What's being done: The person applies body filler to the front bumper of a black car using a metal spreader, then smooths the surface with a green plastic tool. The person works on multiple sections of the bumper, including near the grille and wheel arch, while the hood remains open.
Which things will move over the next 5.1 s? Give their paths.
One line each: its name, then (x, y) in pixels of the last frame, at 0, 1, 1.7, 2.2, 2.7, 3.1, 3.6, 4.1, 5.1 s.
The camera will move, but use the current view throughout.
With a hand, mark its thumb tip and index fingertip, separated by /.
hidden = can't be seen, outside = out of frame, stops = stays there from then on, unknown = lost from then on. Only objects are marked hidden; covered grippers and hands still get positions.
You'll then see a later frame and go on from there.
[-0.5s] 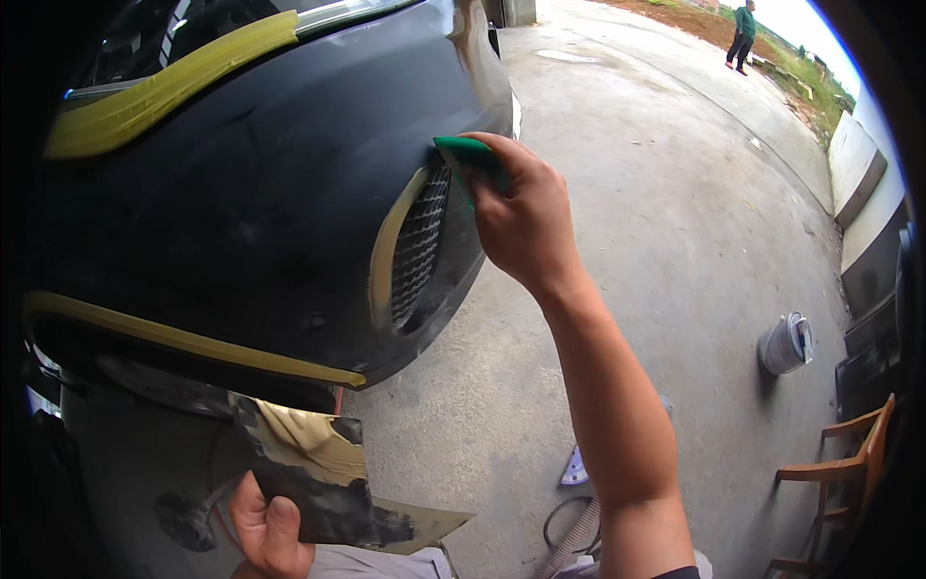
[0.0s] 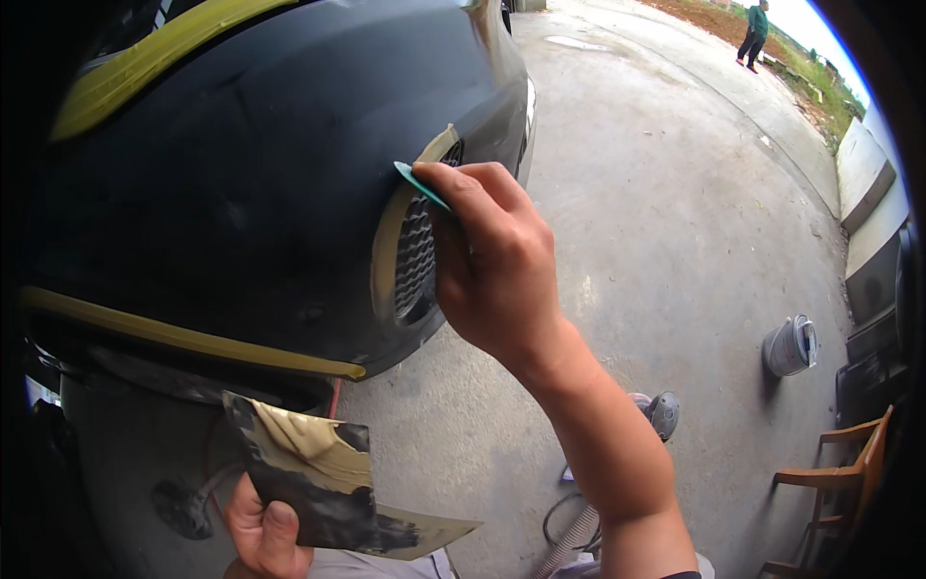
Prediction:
green plastic spreader: (422, 187) (445, 280) (482, 132) (388, 237) (402, 304) (404, 318) (473, 423) (485, 394) (523, 216)
metal spreader with body filler: (321, 478) (318, 473) (311, 482) (318, 475) (317, 483) (324, 466) (370, 447) (402, 463) (297, 456)
left hand: (273, 507)/(281, 444) (277, 508)/(279, 435) (266, 507)/(273, 445) (276, 501)/(282, 439) (276, 512)/(278, 446) (288, 495)/(292, 430) (328, 456)/(343, 440) (347, 464)/(374, 447) (247, 446)/(286, 451)
right hand: (452, 209)/(423, 168) (472, 284)/(448, 255) (482, 142)/(468, 118) (432, 261)/(390, 199) (403, 350)/(373, 320) (419, 357)/(389, 331) (495, 449)/(433, 417) (492, 416)/(465, 393) (533, 191)/(530, 165)

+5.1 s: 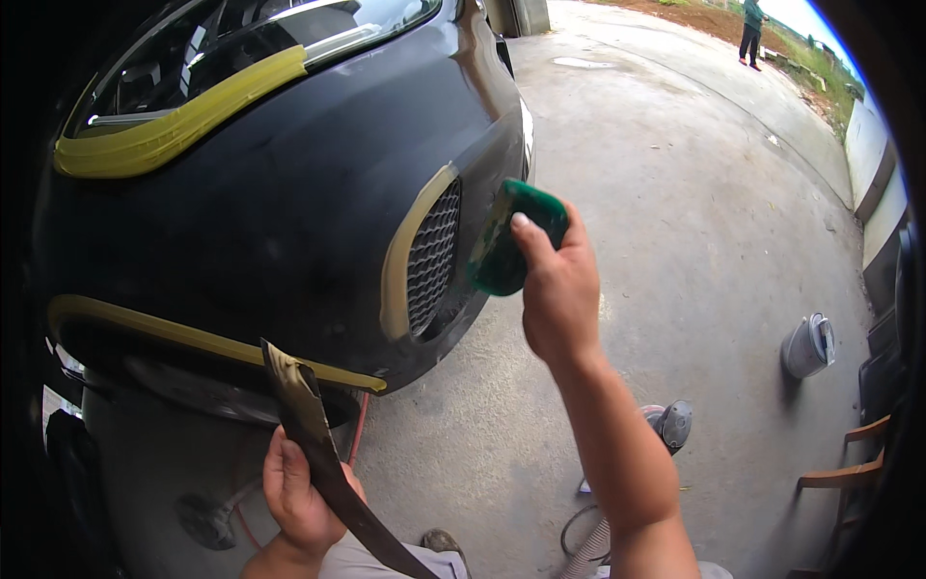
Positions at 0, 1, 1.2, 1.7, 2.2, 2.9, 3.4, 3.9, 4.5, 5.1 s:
green plastic spreader: (514, 239) (480, 197) (464, 233) (506, 160) (498, 184) (399, 255) (386, 337) (396, 357) (419, 249) (405, 356)
metal spreader with body filler: (318, 449) (326, 448) (336, 458) (322, 445) (325, 449) (325, 450) (326, 445) (323, 442) (317, 448) (312, 453)
left hand: (275, 438)/(309, 444) (279, 438)/(311, 437) (297, 456)/(316, 431) (277, 437)/(294, 418) (282, 446)/(303, 428) (277, 451)/(298, 426) (278, 451)/(303, 422) (276, 435)/(305, 426) (268, 439)/(288, 424) (264, 447)/(287, 440)
right hand: (520, 217)/(518, 193) (466, 197)/(447, 176) (457, 225)/(430, 187) (503, 162)/(491, 142) (486, 186)/(481, 159) (430, 271)/(396, 234) (409, 355)/(382, 319) (418, 369)/(392, 342) (442, 274)/(410, 237) (430, 365)/(405, 339)

